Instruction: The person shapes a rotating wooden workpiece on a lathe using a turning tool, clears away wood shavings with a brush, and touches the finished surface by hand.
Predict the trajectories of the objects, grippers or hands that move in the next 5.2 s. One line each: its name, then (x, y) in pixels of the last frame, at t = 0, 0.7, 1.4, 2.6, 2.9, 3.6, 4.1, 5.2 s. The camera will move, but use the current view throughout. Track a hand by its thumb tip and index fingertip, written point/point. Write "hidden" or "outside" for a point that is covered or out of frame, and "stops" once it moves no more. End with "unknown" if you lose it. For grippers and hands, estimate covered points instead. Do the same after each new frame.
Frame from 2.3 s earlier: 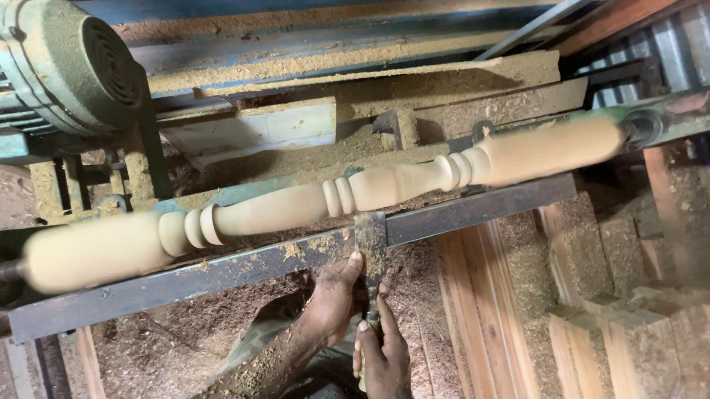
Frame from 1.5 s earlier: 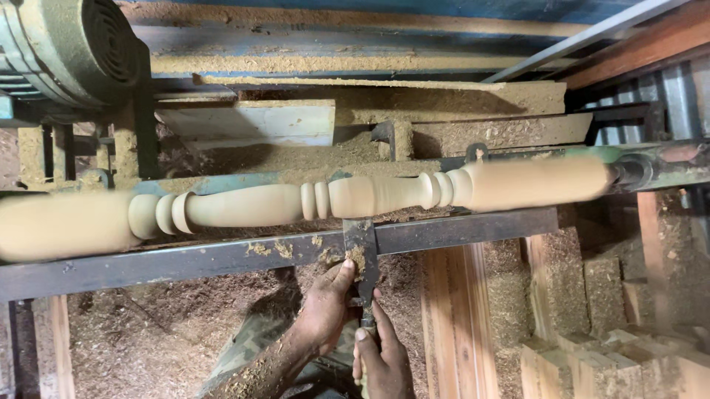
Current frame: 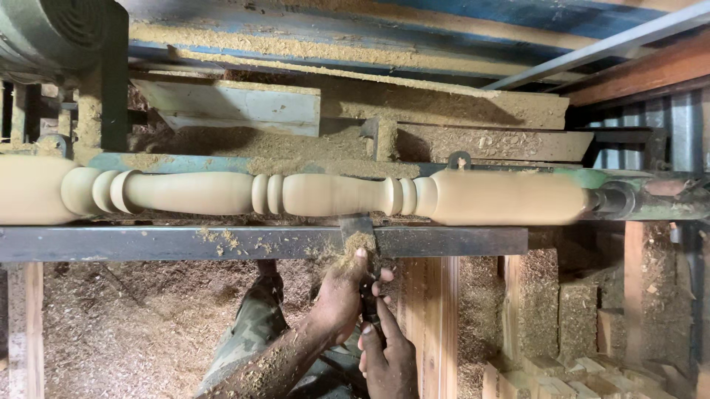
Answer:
flat steel turning chisel: (366, 288) (366, 287) (362, 288) (368, 289) (369, 289) (359, 290) (355, 292) (336, 294)
left hand: (357, 252)/(374, 270) (358, 252)/(380, 275) (354, 251)/(376, 277) (358, 252)/(381, 277) (361, 253)/(381, 281) (351, 255)/(367, 276) (345, 256)/(359, 272) (328, 257)/(342, 274)
right hand: (365, 323)/(377, 297) (366, 324)/(374, 290) (361, 326)/(369, 293) (366, 327)/(375, 293) (366, 326)/(375, 295) (355, 328)/(366, 290) (351, 331)/(362, 297) (330, 332)/(344, 299)

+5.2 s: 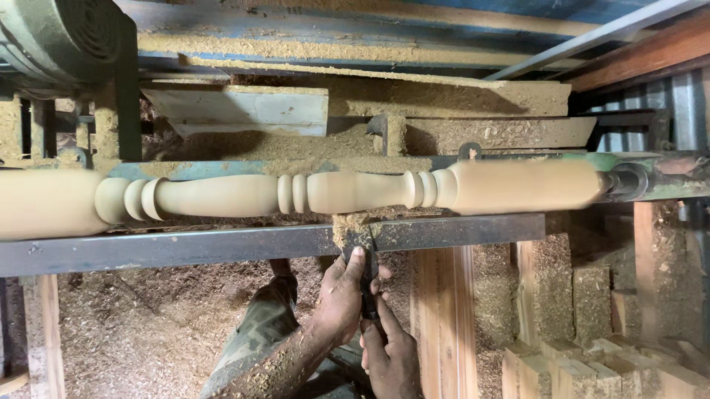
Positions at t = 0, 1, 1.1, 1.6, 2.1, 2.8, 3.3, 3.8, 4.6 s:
flat steel turning chisel: (367, 285) (357, 286) (356, 286) (354, 286) (362, 287) (375, 285) (380, 284) (390, 283) (400, 280)
left hand: (357, 249)/(372, 265) (349, 250)/(366, 269) (347, 251)/(360, 265) (345, 253)/(355, 267) (353, 250)/(363, 268) (366, 250)/(375, 264) (370, 247)/(385, 269) (381, 246)/(401, 270) (391, 245)/(402, 261)
right hand: (364, 322)/(373, 290) (353, 325)/(366, 286) (353, 326)/(365, 289) (349, 325)/(360, 293) (361, 326)/(370, 290) (374, 323)/(381, 289) (379, 321)/(386, 284) (387, 320)/(395, 287) (397, 316)/(403, 283)

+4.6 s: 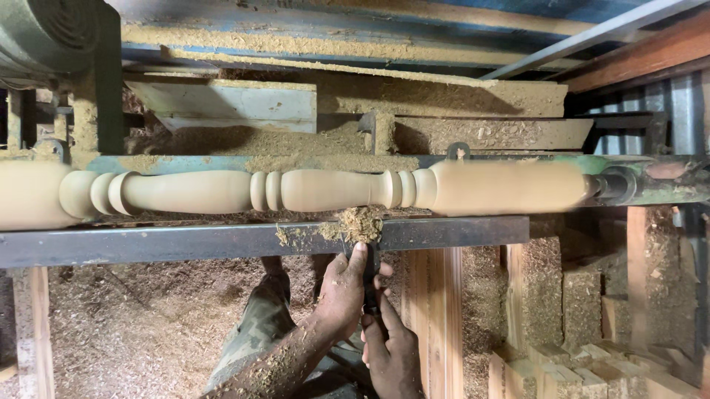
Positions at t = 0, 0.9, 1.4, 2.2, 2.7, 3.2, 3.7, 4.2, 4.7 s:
flat steel turning chisel: (369, 282) (371, 282) (357, 284) (344, 286) (341, 287) (342, 288) (336, 287) (329, 288) (318, 290)
left hand: (360, 245)/(372, 262) (361, 246)/(374, 264) (345, 247)/(362, 263) (332, 249)/(347, 266) (330, 250)/(344, 265) (329, 250)/(342, 267) (326, 250)/(340, 266) (317, 251)/(329, 268) (311, 251)/(322, 268)
right hand: (366, 317)/(374, 285) (368, 317)/(377, 282) (354, 322)/(366, 284) (341, 324)/(353, 289) (335, 324)/(350, 291) (335, 325)/(351, 292) (329, 323)/(345, 291) (321, 327)/(338, 295) (310, 326)/(330, 291)

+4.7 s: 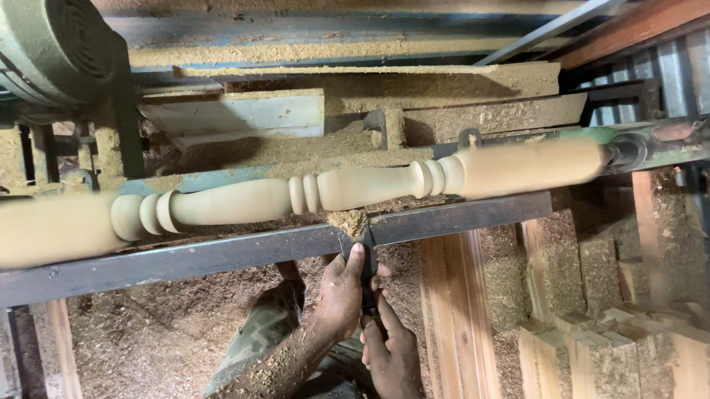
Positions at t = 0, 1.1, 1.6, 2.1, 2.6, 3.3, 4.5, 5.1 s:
flat steel turning chisel: (367, 283) (351, 282) (344, 282) (340, 287) (342, 286) (329, 284) (353, 283) (364, 283)
left hand: (357, 246)/(369, 262) (344, 246)/(366, 271) (338, 246)/(353, 267) (330, 254)/(356, 269) (322, 258)/(349, 266) (322, 249)/(350, 271) (342, 248)/(372, 270) (350, 249)/(381, 266)
right hand: (365, 318)/(377, 283) (345, 320)/(360, 287) (339, 324)/(354, 289) (338, 329)/(353, 301) (334, 327)/(351, 294) (316, 322)/(337, 287) (352, 322)/(366, 286) (367, 322)/(377, 283)

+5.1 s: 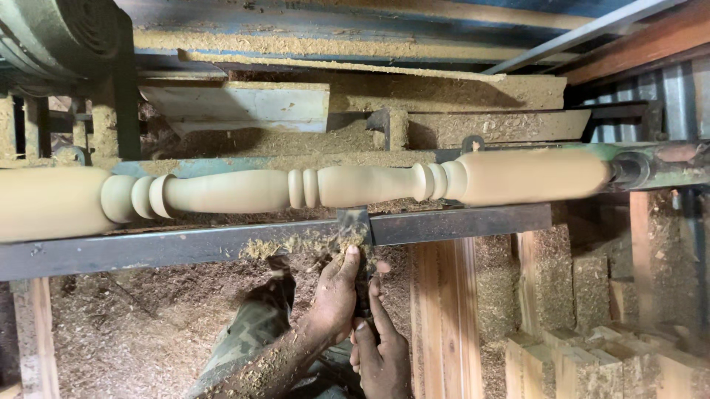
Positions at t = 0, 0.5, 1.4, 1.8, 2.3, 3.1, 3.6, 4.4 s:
flat steel turning chisel: (361, 283) (371, 278) (400, 268) (405, 268) (356, 281) (295, 279) (295, 280) (278, 279)
left hand: (349, 248)/(380, 267) (356, 245)/(389, 263) (384, 235)/(407, 251) (391, 234)/(415, 252) (328, 263)/(355, 265) (271, 250)/(292, 266) (274, 246)/(297, 262) (260, 244)/(281, 263)
right hand: (361, 322)/(373, 284) (372, 317)/(381, 282) (400, 307)/(406, 271) (406, 307)/(411, 267) (360, 325)/(366, 286) (297, 315)/(315, 287) (293, 313)/(310, 279) (273, 316)/(295, 285)

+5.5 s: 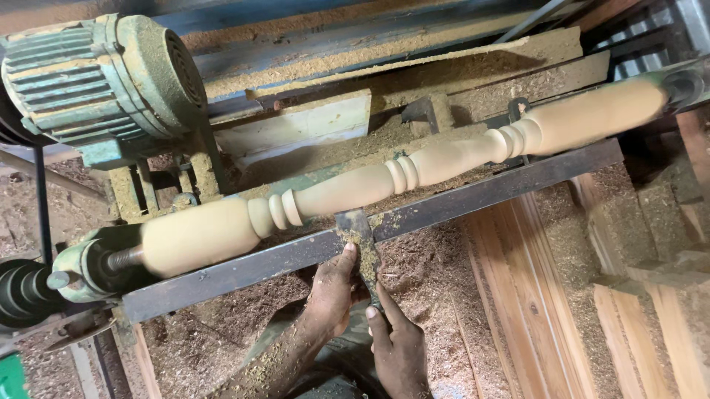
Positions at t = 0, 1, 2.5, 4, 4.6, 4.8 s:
flat steel turning chisel: (368, 277) (347, 284) (347, 283) (483, 283) (563, 271) (576, 261)
left hand: (349, 248)/(370, 260) (323, 254)/(349, 267) (323, 253)/(348, 266) (385, 206)/(369, 164) (489, 171)/(468, 146) (493, 165)/(476, 158)
right hand: (370, 309)/(381, 281) (345, 319)/(361, 290) (347, 319)/(360, 295) (491, 327)/(502, 299) (574, 308)/(580, 289) (588, 298)/(597, 278)

